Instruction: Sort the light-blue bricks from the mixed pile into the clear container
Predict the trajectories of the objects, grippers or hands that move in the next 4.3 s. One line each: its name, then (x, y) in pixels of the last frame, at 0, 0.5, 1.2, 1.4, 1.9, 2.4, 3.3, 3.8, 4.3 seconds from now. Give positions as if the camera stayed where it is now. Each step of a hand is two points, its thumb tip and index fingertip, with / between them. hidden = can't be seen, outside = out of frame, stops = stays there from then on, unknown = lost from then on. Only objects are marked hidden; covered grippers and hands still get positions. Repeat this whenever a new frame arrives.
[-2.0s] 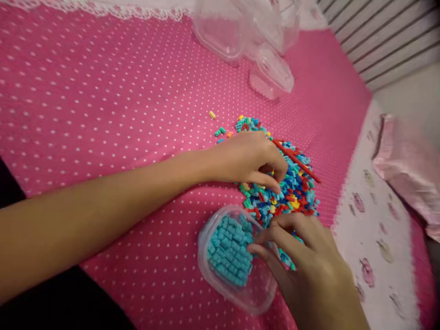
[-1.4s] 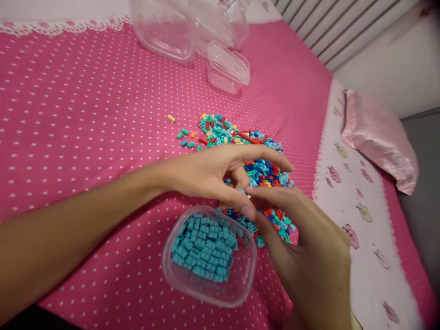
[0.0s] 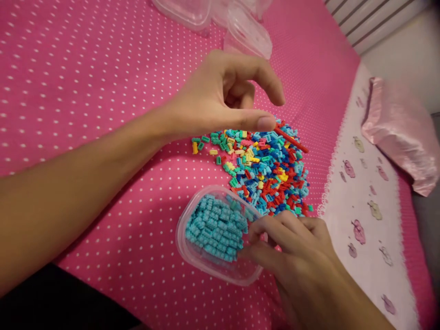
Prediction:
left hand: (281, 131)/(278, 112) (280, 130)/(275, 114) (278, 130)/(274, 114) (281, 130)/(274, 117) (282, 129)/(276, 119) (250, 143)/(249, 146) (246, 145)/(245, 148) (246, 146)/(245, 150) (236, 193)/(238, 184)
right hand: (265, 257)/(249, 264) (271, 252)/(255, 252) (254, 243)/(249, 253) (261, 242)/(257, 250) (264, 240)/(255, 251) (294, 196)/(285, 189) (259, 248)/(257, 256) (263, 241)/(254, 241) (256, 240)/(258, 253)

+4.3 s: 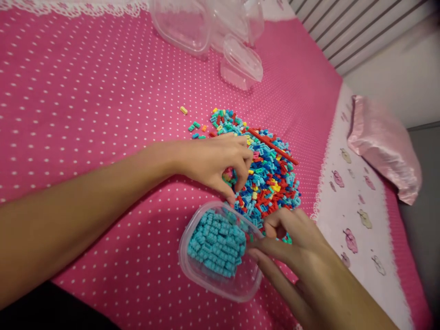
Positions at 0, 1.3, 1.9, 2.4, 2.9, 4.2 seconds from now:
left hand: (233, 204)/(235, 195) (267, 200)/(261, 197) (255, 197)/(253, 189) (254, 201)/(252, 190) (255, 199)/(252, 191) (256, 225)/(256, 223)
right hand: (252, 251)/(254, 264) (266, 192)/(271, 190) (248, 239)/(247, 262) (255, 234)/(252, 253) (260, 244)/(252, 256) (275, 228)/(268, 226)

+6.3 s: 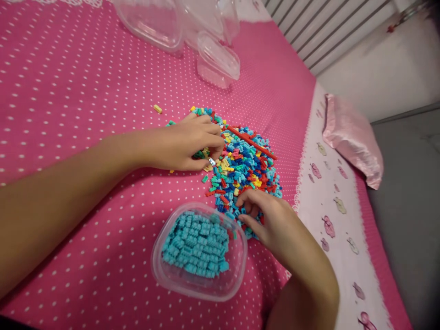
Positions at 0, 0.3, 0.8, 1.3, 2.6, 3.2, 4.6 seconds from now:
light-blue brick: hidden hidden (236, 219) (241, 260) hidden hidden hidden
right hand: (244, 218)/(240, 212) (259, 217)/(246, 218) (240, 218)/(239, 221) (249, 252)/(239, 262) (247, 225)/(244, 229) (236, 256)/(237, 270) (260, 232)/(254, 236)

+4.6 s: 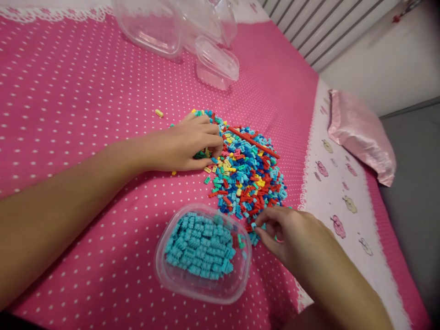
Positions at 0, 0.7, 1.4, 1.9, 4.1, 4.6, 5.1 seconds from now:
light-blue brick: (254, 227) (238, 264) (246, 253) (259, 239) hidden hidden hidden
light-blue brick: hidden hidden hidden hidden (276, 221) (200, 233) hidden
right hand: (266, 232)/(259, 236) (244, 255)/(237, 272) (256, 247)/(249, 258) (272, 242)/(252, 234) (276, 223)/(278, 224) (213, 243)/(199, 244) (193, 240)/(180, 249)

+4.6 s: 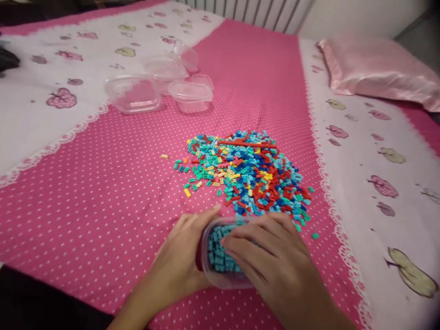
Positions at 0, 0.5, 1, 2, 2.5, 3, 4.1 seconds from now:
clear container of light-blue bricks: (237, 252) (237, 254) (237, 255) (230, 249) (237, 252) (258, 262) (262, 265)
light-blue brick: hidden hidden hidden (291, 222) (289, 225) (245, 260) hidden
left hand: (229, 277)/(219, 212) (236, 283)/(227, 216) (238, 284)/(228, 219) (215, 262)/(215, 245) (220, 270)/(214, 258) (249, 280)/(247, 249) (249, 281)/(249, 256)
right hand: (233, 247)/(225, 250) (219, 248)/(213, 258) (227, 248)/(212, 255) (293, 225)/(292, 222) (293, 225)/(293, 229) (247, 259)/(247, 266) (259, 238)/(256, 243)

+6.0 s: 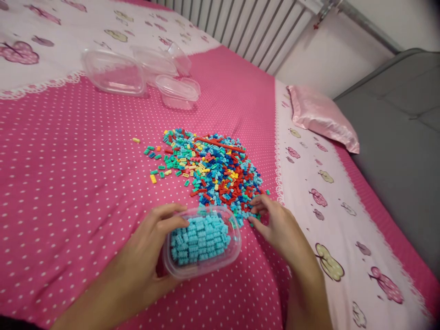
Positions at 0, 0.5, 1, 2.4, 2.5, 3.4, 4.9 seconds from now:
clear container of light-blue bricks: (202, 242) (210, 248) (212, 253) stops
left hand: (186, 254)/(187, 226) (191, 262)/(194, 229) (204, 271)/(205, 230) (184, 264)/(201, 234) (185, 266)/(201, 235) (192, 270)/(204, 235) (191, 267)/(202, 236)
right hand: (254, 216)/(250, 207) (251, 211)/(249, 205) (215, 233)/(205, 234) (256, 211)/(253, 210) (259, 210)/(255, 207) (216, 239)/(211, 248) (246, 220)/(245, 218)

